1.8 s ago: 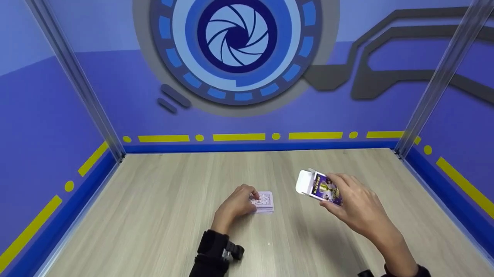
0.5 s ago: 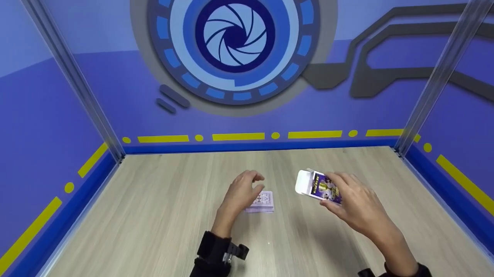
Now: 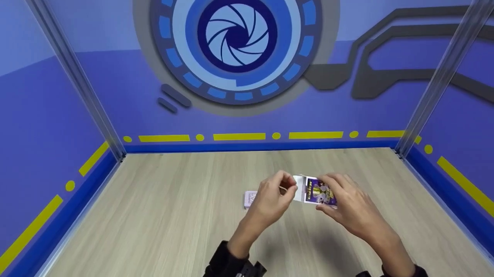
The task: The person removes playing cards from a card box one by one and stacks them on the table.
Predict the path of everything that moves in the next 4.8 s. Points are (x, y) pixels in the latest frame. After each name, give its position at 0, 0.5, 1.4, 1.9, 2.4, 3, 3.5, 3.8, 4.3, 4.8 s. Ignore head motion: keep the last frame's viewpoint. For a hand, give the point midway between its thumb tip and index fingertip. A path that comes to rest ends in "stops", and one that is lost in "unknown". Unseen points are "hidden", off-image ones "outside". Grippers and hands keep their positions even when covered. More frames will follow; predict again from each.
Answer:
purple card box: (318, 191) (314, 194) (317, 191) (317, 191) (317, 191) (328, 183) stops
pink-backed playing card: hidden hidden (291, 188) (288, 188) (291, 188) (264, 177) (261, 184) (263, 190) (264, 195) (263, 197)
left hand: (298, 188) (298, 191) (292, 184) (293, 194) (292, 192) (265, 180) (260, 188) (259, 198) (259, 204) (260, 205)
right hand: (319, 196) (315, 198) (316, 196) (317, 195) (317, 195) (333, 188) (333, 189) stops

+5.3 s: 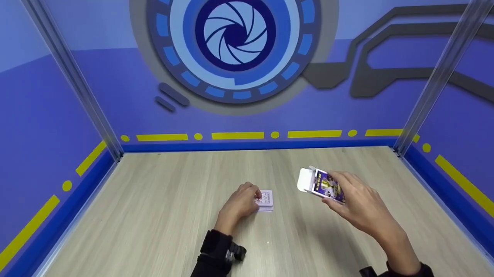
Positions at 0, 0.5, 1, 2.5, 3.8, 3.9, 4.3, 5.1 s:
purple card box: (324, 185) (323, 185) (320, 188) (315, 194) (317, 191) (318, 190) (324, 184) (328, 183)
pink-backed playing card: (262, 198) (252, 197) stops
pink-backed playing card: hidden hidden hidden (297, 193) (290, 189) (288, 187) (274, 179) (260, 189)
left hand: (260, 205) (270, 184) (298, 186) (294, 191) (292, 190) (289, 189) (274, 181) (259, 194)
right hand: (327, 190) (326, 190) (323, 193) (316, 199) (318, 196) (319, 195) (327, 189) (332, 188)

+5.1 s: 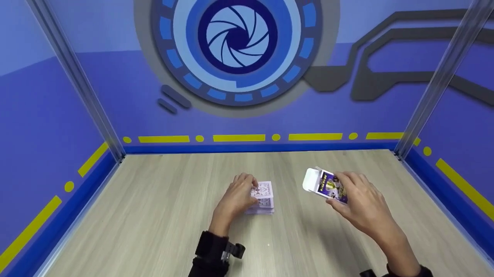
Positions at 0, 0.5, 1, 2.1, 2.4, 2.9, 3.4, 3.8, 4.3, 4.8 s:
purple card box: (329, 185) (327, 188) (327, 187) (326, 186) (319, 189) (316, 193) (314, 196) (314, 196) stops
left hand: (260, 196) (260, 206) (260, 207) (281, 183) (297, 188) (299, 191) (299, 195) (297, 195) (291, 185) (295, 197)
right hand: (333, 190) (331, 194) (331, 193) (328, 192) (322, 195) (317, 198) stops

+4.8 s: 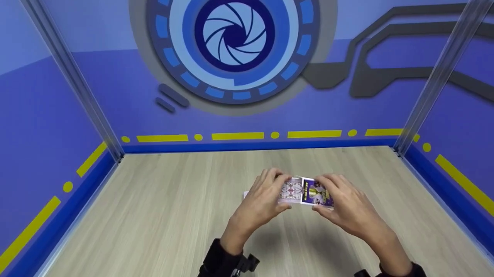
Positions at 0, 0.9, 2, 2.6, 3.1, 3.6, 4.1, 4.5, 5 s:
purple card box: (316, 192) (324, 184) (323, 184) (323, 184) (322, 184) (322, 184) (322, 185) (321, 186) (317, 190)
pink-backed playing card: (290, 190) (274, 177) (263, 191) (263, 196) (263, 197) (262, 197) (250, 196) stops
left hand: (294, 195) (273, 182) (261, 199) (259, 205) (258, 205) (262, 198) (267, 175) (288, 178) (301, 188)
right hand: (316, 197) (327, 189) (327, 189) (326, 190) (325, 190) (325, 191) (325, 191) (325, 192) (319, 195)

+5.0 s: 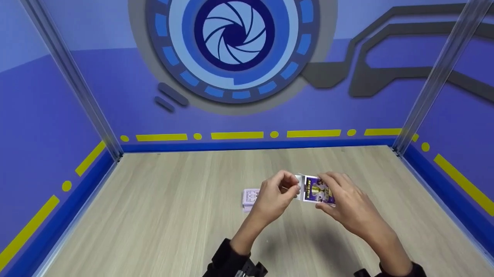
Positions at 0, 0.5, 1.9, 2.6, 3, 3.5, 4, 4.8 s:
pink-backed playing card: hidden hidden (291, 186) (291, 188) (288, 184) (275, 177) (264, 180) (262, 193)
left hand: (300, 187) (299, 187) (291, 185) (295, 196) (287, 194) (274, 188) (262, 188) (258, 199)
right hand: (319, 194) (316, 196) (317, 195) (316, 196) (319, 193) (325, 189) stops

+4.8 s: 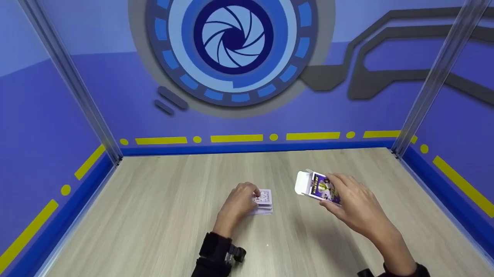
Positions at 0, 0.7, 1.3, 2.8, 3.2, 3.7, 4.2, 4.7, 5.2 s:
purple card box: (321, 187) (321, 187) (320, 187) (312, 193) (311, 195) (312, 195) (317, 190) (317, 190) (319, 187)
pink-backed playing card: hidden hidden hidden hidden hidden (293, 192) (290, 188) (287, 187) (281, 183)
left hand: (258, 202) (259, 205) (260, 207) (294, 192) (297, 197) (294, 195) (289, 186) (290, 191) (279, 190)
right hand: (325, 192) (324, 194) (324, 194) (313, 198) (312, 201) (314, 200) (317, 196) (318, 195) (321, 192)

